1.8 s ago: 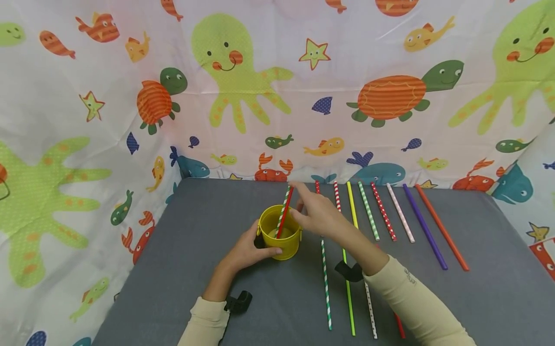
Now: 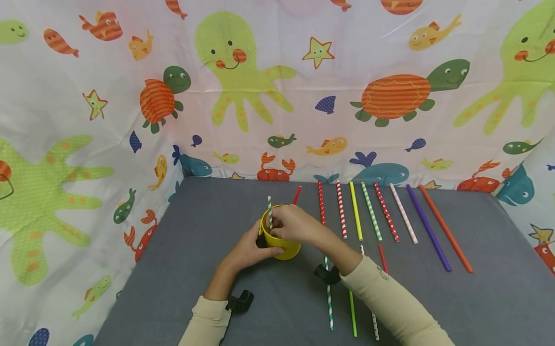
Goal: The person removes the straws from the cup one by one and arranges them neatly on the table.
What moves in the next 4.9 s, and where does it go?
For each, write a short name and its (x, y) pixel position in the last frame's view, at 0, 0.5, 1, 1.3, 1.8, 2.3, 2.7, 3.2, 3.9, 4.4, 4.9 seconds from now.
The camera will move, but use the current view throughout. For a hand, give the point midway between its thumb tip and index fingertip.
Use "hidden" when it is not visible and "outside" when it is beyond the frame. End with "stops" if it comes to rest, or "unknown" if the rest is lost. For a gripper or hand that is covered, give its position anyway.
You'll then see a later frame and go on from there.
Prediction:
green and white striped straw: (270, 214) (276, 206) (290, 195) (309, 186) (346, 198) (374, 232) (391, 260) (409, 277) (420, 291) (426, 306) (426, 306)
right hand: (274, 229) (275, 218) (284, 200) (300, 188) (338, 198) (364, 222) (380, 245) (397, 267) (406, 278) (400, 260) (345, 220)

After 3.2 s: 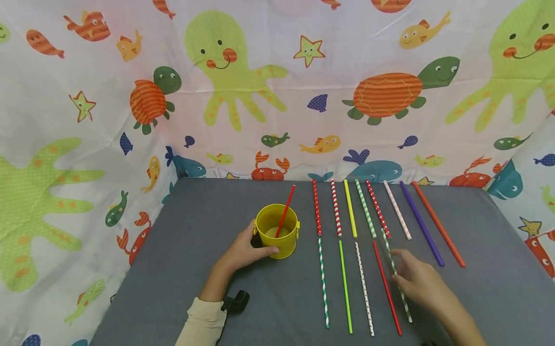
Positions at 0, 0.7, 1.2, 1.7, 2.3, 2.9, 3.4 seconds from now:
green and white striped straw: (396, 276) (406, 290) (408, 306) stops
plain red straw: (285, 210) (285, 210) (285, 210) (285, 210) (285, 210) (277, 218) (267, 216)
right hand: (391, 264) (399, 275) (393, 257) (338, 219) (296, 199) (278, 213) (270, 229)

